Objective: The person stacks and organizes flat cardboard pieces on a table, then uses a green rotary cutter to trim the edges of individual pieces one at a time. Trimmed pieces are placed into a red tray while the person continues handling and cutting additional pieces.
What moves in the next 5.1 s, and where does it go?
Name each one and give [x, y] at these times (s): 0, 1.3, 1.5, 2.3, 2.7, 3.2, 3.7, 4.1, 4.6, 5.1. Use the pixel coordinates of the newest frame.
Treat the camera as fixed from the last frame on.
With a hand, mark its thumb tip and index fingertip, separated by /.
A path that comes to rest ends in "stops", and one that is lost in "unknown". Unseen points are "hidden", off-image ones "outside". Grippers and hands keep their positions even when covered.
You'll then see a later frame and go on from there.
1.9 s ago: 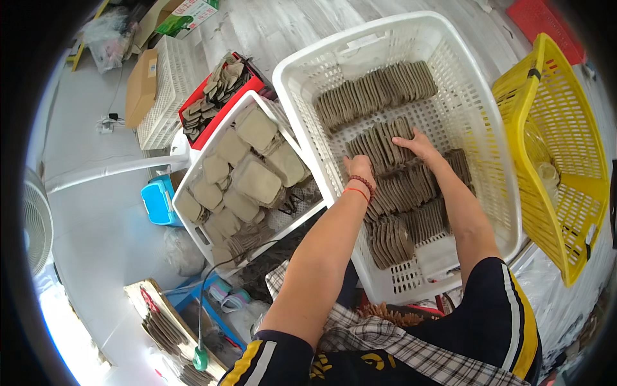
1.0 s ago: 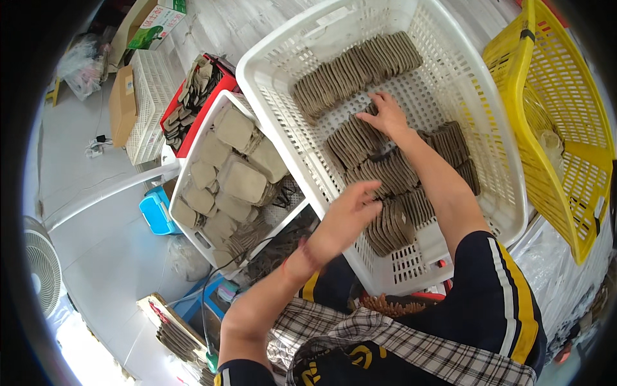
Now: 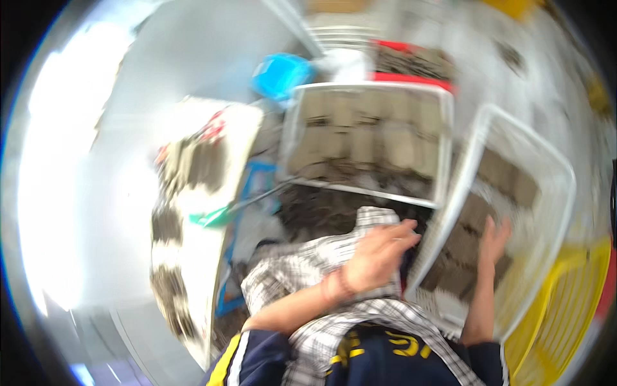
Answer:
thick stack of brown pieces: hidden [182, 225] [186, 251] [194, 247] [192, 254] [197, 255] stops
fanned stack of brown pieces: hidden [183, 324] [183, 324] [183, 324] [183, 324] [183, 322] [187, 323] [187, 325] [171, 325] [180, 295]
left hand: [395, 251]/[414, 236] [170, 225]/[176, 223] [176, 255]/[186, 247] [206, 258]/[193, 248] [210, 275]/[198, 257] [183, 314]/[167, 314] [195, 324]/[176, 312] [188, 323]/[178, 308] [168, 321]/[163, 313] [175, 290]/[175, 283]
right hand: [490, 220]/[506, 217] [173, 219]/[190, 209] [178, 246]/[184, 224] [191, 263]/[187, 216] [193, 271]/[180, 228] [197, 263]/[182, 227] stops

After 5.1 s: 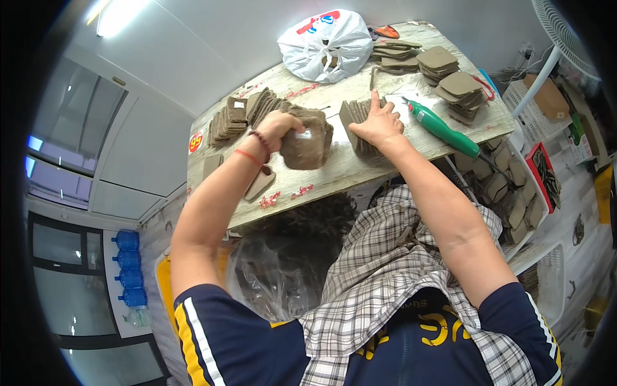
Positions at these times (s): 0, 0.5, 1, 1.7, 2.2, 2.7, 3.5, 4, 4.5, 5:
thick stack of brown pieces: [360, 125] [363, 123] [365, 121] [355, 117] [363, 124] [349, 100] [356, 120] [360, 130] [354, 118] [358, 133]
fanned stack of brown pieces: [307, 138] [334, 128] [341, 123] hidden hidden hidden hidden hidden hidden hidden
left hand: [301, 127]/[304, 122] [345, 106]/[313, 101] [357, 86]/[330, 95] [345, 116]/[306, 102] [336, 109]/[342, 113] [339, 138]/[311, 114] [348, 138]/[312, 113] [325, 123]/[313, 132] [340, 131]/[316, 115] [344, 166]/[300, 131]

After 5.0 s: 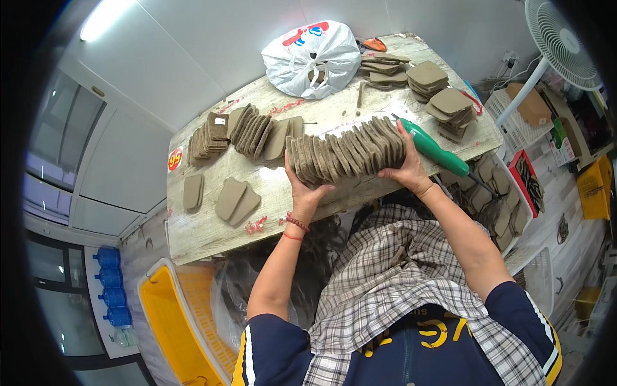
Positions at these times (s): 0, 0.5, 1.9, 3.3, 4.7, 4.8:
thick stack of brown pieces: [349, 152] [349, 138] [361, 153] [492, 310] hidden hidden
left hand: [334, 187]/[288, 150] [331, 138]/[315, 130] [330, 167]/[331, 152] [493, 305]/[486, 295] [413, 66]/[405, 52] [419, 67]/[409, 52]
right hand: [377, 176]/[399, 122] [361, 137]/[389, 119] [370, 168]/[394, 149] [489, 320]/[495, 328] [483, 124]/[476, 135] [476, 120]/[470, 133]

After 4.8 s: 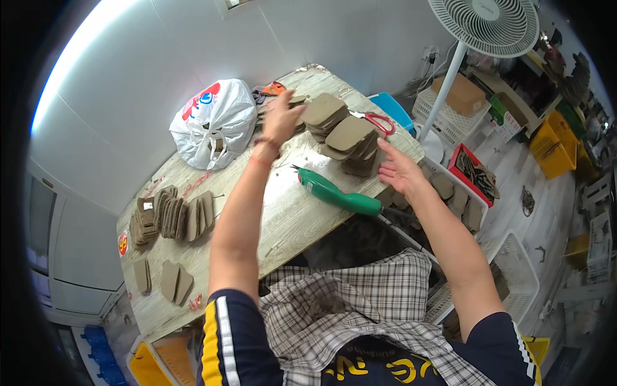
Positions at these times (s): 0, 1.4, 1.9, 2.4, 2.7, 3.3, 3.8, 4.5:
neat pile of brown pieces: [325, 115] [315, 141] [263, 178] [249, 222] [239, 208] [285, 178] [374, 147] [353, 153]
uneven pile of brown pieces: [352, 143] [373, 150] [374, 149] [374, 149] [374, 149] [374, 149] [388, 158] [378, 150]
left hand: [310, 107]/[299, 93] [312, 128]/[313, 128] [245, 179]/[258, 165] [246, 219]/[254, 214] [258, 219]/[244, 202] [297, 185]/[287, 163] [383, 138]/[353, 123] [349, 138]/[343, 142]
right hand: [384, 144]/[386, 157] [378, 147]/[402, 148] [265, 194]/[287, 164] [259, 217]/[289, 190] [246, 214]/[266, 185] [300, 164]/[304, 161] [390, 125]/[401, 140] [362, 136]/[377, 145]

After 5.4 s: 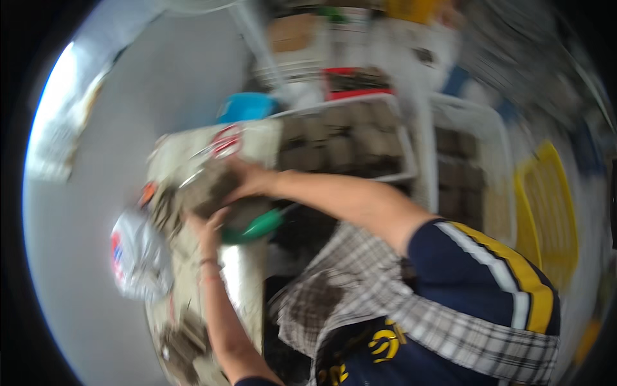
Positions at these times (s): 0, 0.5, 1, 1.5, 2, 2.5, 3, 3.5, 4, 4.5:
neat pile of brown pieces: [210, 188] [403, 72] [458, 196] [446, 234] hidden hidden hidden hidden hidden hidden
loose pile of brown pieces: [168, 210] [168, 210] [168, 210] [168, 210] [168, 210] [168, 210] [172, 207] [178, 258] [190, 282] [195, 270]
left hand: [227, 207]/[196, 198] [397, 102]/[372, 78] [462, 204]/[432, 195] [449, 240]/[434, 242] [474, 220]/[470, 222] [176, 239]/[166, 233] [175, 211]/[168, 189] [189, 269]/[174, 255] [176, 285]/[198, 280] [211, 260]/[189, 277]
right hand: [229, 199]/[218, 155] [419, 92]/[412, 66] [464, 202]/[465, 202] [450, 245]/[463, 242] [446, 234]/[460, 220] [403, 132]/[398, 126] [171, 184]/[182, 191] [181, 248]/[177, 233] [194, 271]/[200, 249] [226, 261]/[212, 244]

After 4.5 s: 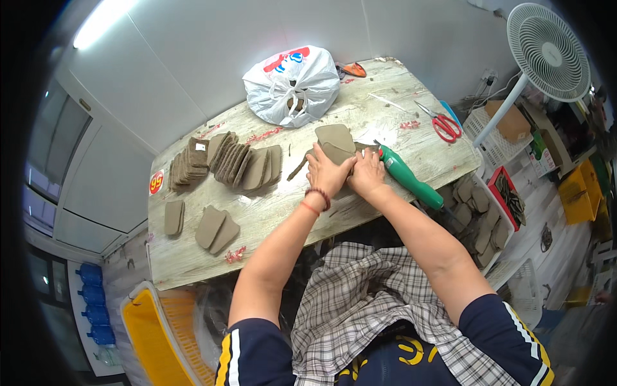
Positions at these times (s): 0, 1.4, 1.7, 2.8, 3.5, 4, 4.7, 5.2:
loose pile of brown pieces: [338, 149] [331, 135] [338, 164] [371, 174] [344, 177] [312, 157] [281, 160] [274, 159]
few flat brown pieces: [217, 230] [217, 230] [217, 230] [219, 227] [307, 194] hidden hidden hidden
left hand: [353, 160]/[313, 144] [325, 128]/[324, 121] [317, 154]/[322, 157] [212, 223]/[213, 220] [303, 194]/[287, 180] [247, 171]/[212, 138] [235, 167]/[212, 152] [251, 160]/[232, 136]
right hand: [352, 174]/[358, 154] [333, 122]/[338, 128] [342, 160]/[348, 155] [378, 176]/[380, 168] [358, 178]/[348, 170] [318, 158]/[333, 146] [279, 155]/[309, 141] [271, 156]/[307, 147]

